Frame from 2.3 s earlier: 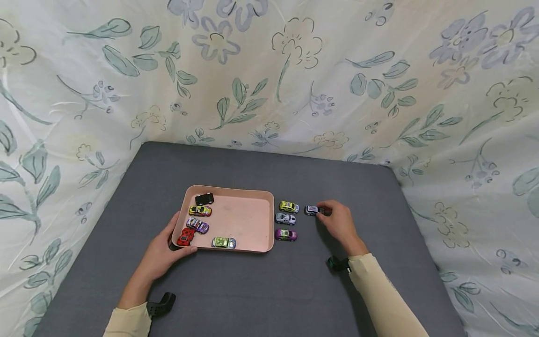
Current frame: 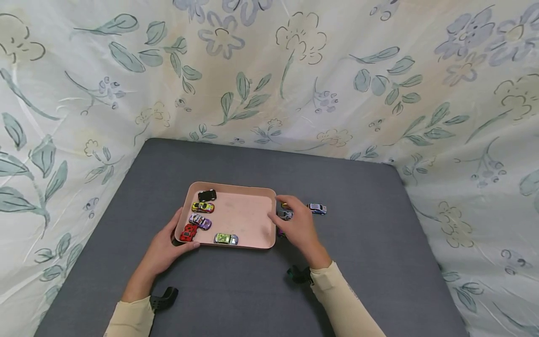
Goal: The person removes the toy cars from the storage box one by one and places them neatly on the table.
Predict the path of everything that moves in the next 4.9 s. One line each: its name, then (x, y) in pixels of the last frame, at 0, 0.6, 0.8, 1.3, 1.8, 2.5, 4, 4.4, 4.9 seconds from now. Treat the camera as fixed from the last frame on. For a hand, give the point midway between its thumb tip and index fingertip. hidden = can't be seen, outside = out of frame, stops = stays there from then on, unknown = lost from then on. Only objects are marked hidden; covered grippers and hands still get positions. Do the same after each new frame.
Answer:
green and silver toy car: (226, 239) (226, 239) (226, 239) (226, 239) (226, 239) (224, 238) (236, 221) (251, 215) (265, 212)
right hand: (273, 207) (249, 215) (242, 220) (234, 229) (229, 236) (227, 239) (241, 222) (257, 216) (270, 213)

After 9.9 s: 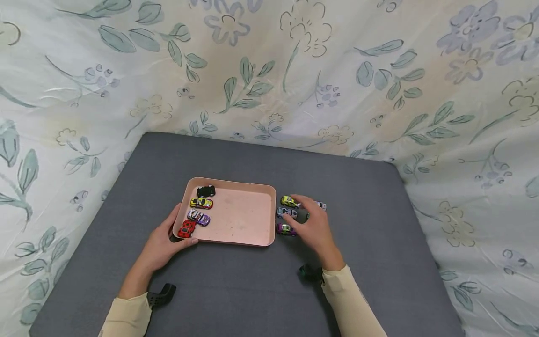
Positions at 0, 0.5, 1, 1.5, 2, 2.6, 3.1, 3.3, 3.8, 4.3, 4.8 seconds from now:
right hand: (288, 207) (266, 206) (251, 202) (231, 204) (224, 207) (208, 210) (201, 212) (199, 214) (199, 216) (203, 214) (207, 212)

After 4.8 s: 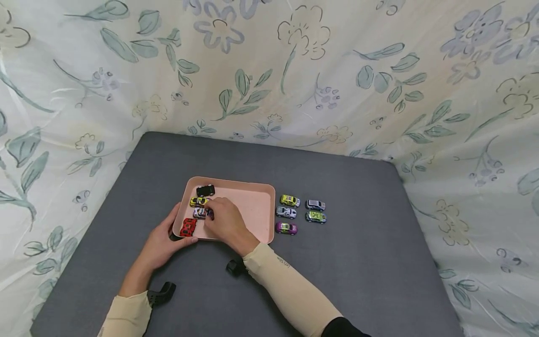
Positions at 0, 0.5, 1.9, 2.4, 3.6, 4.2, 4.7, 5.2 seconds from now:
purple and white toy car: (203, 213) (207, 211) (229, 209) (234, 210) (258, 214) (267, 216) (278, 218) (291, 218)
right hand: (207, 213) (211, 210) (234, 210) (239, 210) (264, 215) (272, 217) (284, 220) (298, 221)

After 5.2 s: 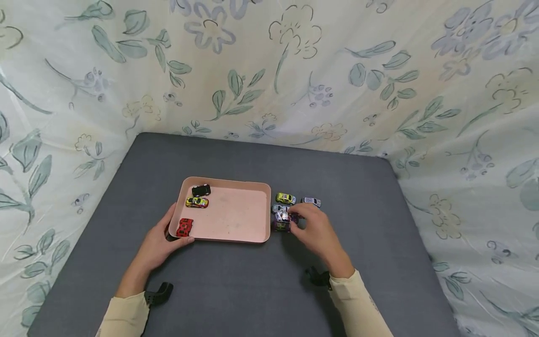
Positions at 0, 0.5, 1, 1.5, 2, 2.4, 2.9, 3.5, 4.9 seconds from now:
purple and white toy car: (286, 216) (299, 219) (311, 222) (312, 226) stops
right hand: (292, 219) (306, 221) (316, 224) (319, 228) (319, 230) (321, 227) (297, 219) (240, 213) (187, 226)

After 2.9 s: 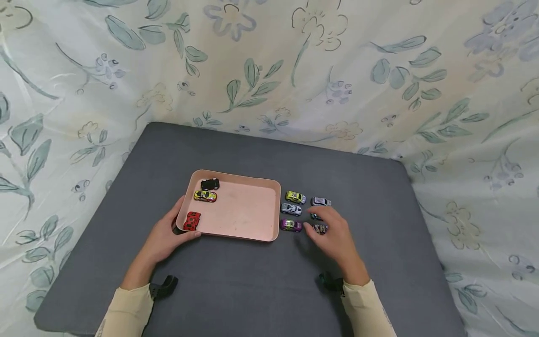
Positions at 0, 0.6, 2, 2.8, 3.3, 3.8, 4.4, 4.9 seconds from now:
red toy car: (192, 221) (192, 221) (191, 223) (197, 222) (208, 214) (221, 210) (234, 209) (246, 208)
right hand: (308, 219) (250, 210) (194, 220) (198, 221) (210, 214) (223, 212) (236, 211) (248, 210)

